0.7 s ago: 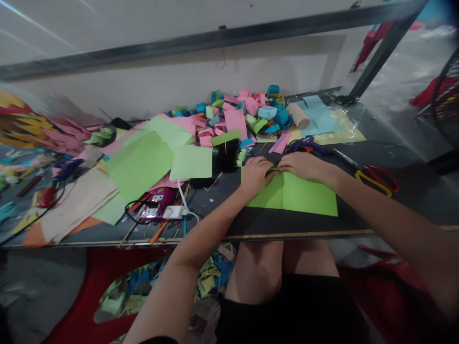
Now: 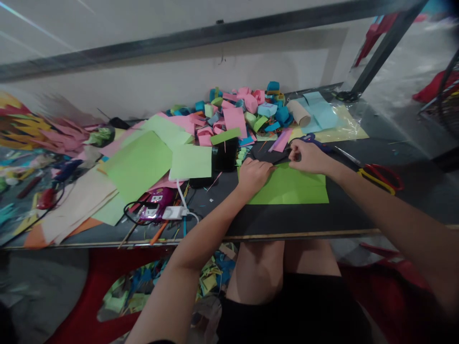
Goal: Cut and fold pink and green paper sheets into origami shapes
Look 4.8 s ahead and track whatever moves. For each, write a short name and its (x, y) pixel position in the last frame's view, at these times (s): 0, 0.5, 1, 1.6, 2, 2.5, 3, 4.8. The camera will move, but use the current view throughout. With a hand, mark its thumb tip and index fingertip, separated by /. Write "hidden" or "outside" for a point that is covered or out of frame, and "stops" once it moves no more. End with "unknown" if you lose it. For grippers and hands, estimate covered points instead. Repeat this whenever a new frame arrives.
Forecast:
lime green creased paper sheet: (287, 184) (289, 184) (285, 172) (295, 186) (286, 190) (292, 189) (293, 188) (285, 151)
left hand: (276, 166)/(270, 168) (278, 168)/(271, 170) (268, 160)/(263, 162) (313, 190)/(297, 146) (274, 147)/(274, 153) (263, 144)/(265, 147) (265, 149)/(261, 140) (254, 146)/(252, 154)
right hand: (292, 164)/(295, 153) (311, 165)/(316, 153) (312, 163)/(313, 156) (311, 139)/(296, 156) (308, 152)/(301, 156) (295, 141)/(293, 139) (291, 144)/(293, 142) (329, 139)/(329, 153)

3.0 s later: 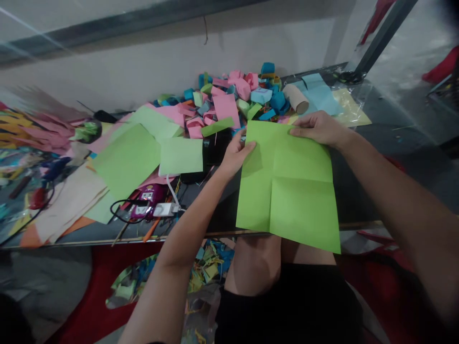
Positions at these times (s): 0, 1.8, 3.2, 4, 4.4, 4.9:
lime green creased paper sheet: (288, 182) (279, 141) (281, 173) (271, 164) (266, 163) (261, 155)
left hand: (258, 140)/(254, 130) (245, 138)/(245, 146) (251, 141)/(248, 139) (247, 127)/(239, 119) (255, 105)/(250, 105) (253, 98)/(249, 102)
right hand: (285, 134)/(288, 131) (327, 126)/(328, 142) (299, 142)/(310, 126) (262, 122)/(268, 128) (259, 120)/(265, 120) (260, 108)/(267, 113)

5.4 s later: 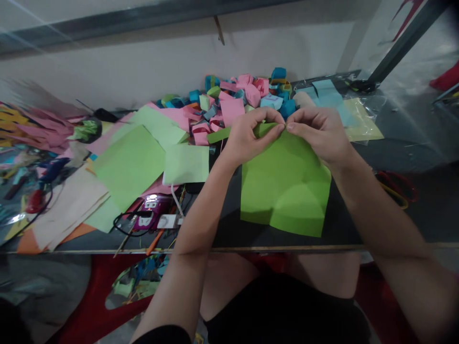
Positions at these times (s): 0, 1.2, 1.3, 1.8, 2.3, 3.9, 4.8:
lime green creased paper sheet: (285, 182) (289, 185) (289, 193) (294, 221) (295, 224) (294, 189) (283, 172)
left hand: (282, 125)/(273, 124) (284, 125)/(280, 127) (279, 132)/(275, 135) (265, 169)/(262, 174) (266, 169)/(263, 173) (264, 166)/(264, 170) (249, 152)/(240, 169)
right hand: (279, 125)/(286, 130) (278, 123)/(282, 132) (282, 139)/(284, 145) (286, 171)/(288, 174) (286, 172)/(288, 175) (286, 167)/(287, 171) (295, 150)/(296, 155)

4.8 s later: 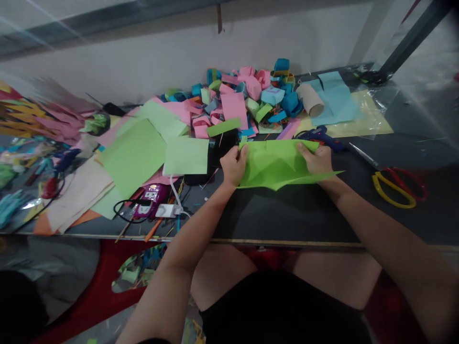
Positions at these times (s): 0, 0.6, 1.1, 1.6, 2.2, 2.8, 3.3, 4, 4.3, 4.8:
lime green creased paper sheet: (281, 166) (281, 167) (282, 168) (284, 161) (284, 169) (283, 180) stops
left hand: (247, 144)/(237, 161) (247, 145)/(239, 162) (247, 147)/(240, 163) (252, 149)/(248, 155) (269, 173)/(274, 159) (249, 145)/(243, 162) (249, 146)/(243, 163) (250, 144)/(240, 161) (249, 146)/(239, 162) (252, 145)/(246, 159)
right hand: (295, 143)/(296, 149) (295, 146)/(299, 153) (296, 147)/(298, 151) (305, 145)/(304, 150) (322, 131)/(318, 143) (311, 134)/(308, 150) (311, 135)/(308, 148) (308, 135)/(310, 151) (306, 135)/(309, 151) (311, 135)/(312, 151)

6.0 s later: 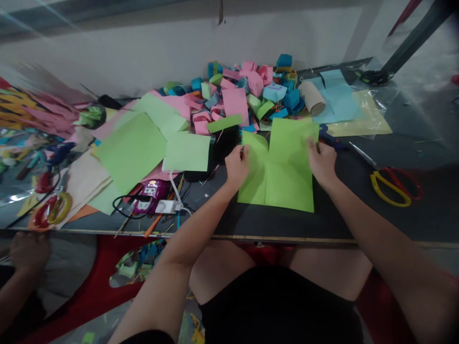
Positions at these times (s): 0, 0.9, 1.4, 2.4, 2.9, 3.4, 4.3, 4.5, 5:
lime green creased paper sheet: (278, 167) (279, 158) (279, 159) (302, 132) (293, 152) (281, 167) (267, 184) (264, 181) (272, 189)
left hand: (247, 146)/(243, 158) (246, 143)/(244, 153) (246, 143)/(243, 154) (252, 136)/(249, 144) (251, 143)/(248, 146) unknown
right hand: (308, 134)/(319, 155) (313, 133)/(319, 153) (309, 135)/(317, 155) (378, 171)/(367, 158) (335, 172)/(334, 176) (304, 169)/(313, 143) (274, 150)/(272, 154) stops

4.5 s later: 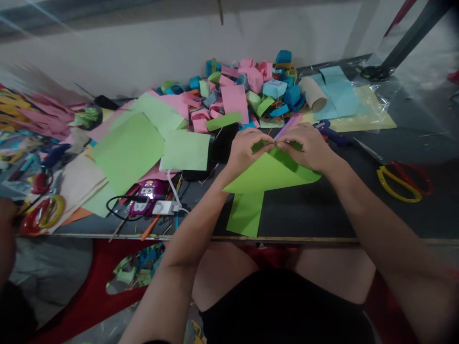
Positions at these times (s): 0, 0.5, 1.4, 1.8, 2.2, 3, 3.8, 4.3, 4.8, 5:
lime green creased paper sheet: (267, 178) (275, 186) (277, 184) (277, 183) (283, 184) (284, 194) (287, 197) (286, 193) (284, 182) (285, 183)
left hand: (277, 143)/(274, 144) (278, 143)/(274, 144) (251, 135)/(243, 154) (251, 138)/(244, 156) (255, 140)/(253, 150) (258, 147)/(255, 149) (261, 147)/(259, 154) (261, 145)/(256, 148) (251, 135)/(243, 154) (251, 135)/(240, 156)
right hand: (276, 143)/(273, 149) (277, 142)/(275, 149) (299, 145)/(302, 149) (300, 144)/(301, 148) (303, 147)/(304, 149) (306, 145)/(305, 148) (303, 146)/(304, 148) (306, 141)/(307, 146) (311, 137)/(315, 155) (312, 136)/(321, 156)

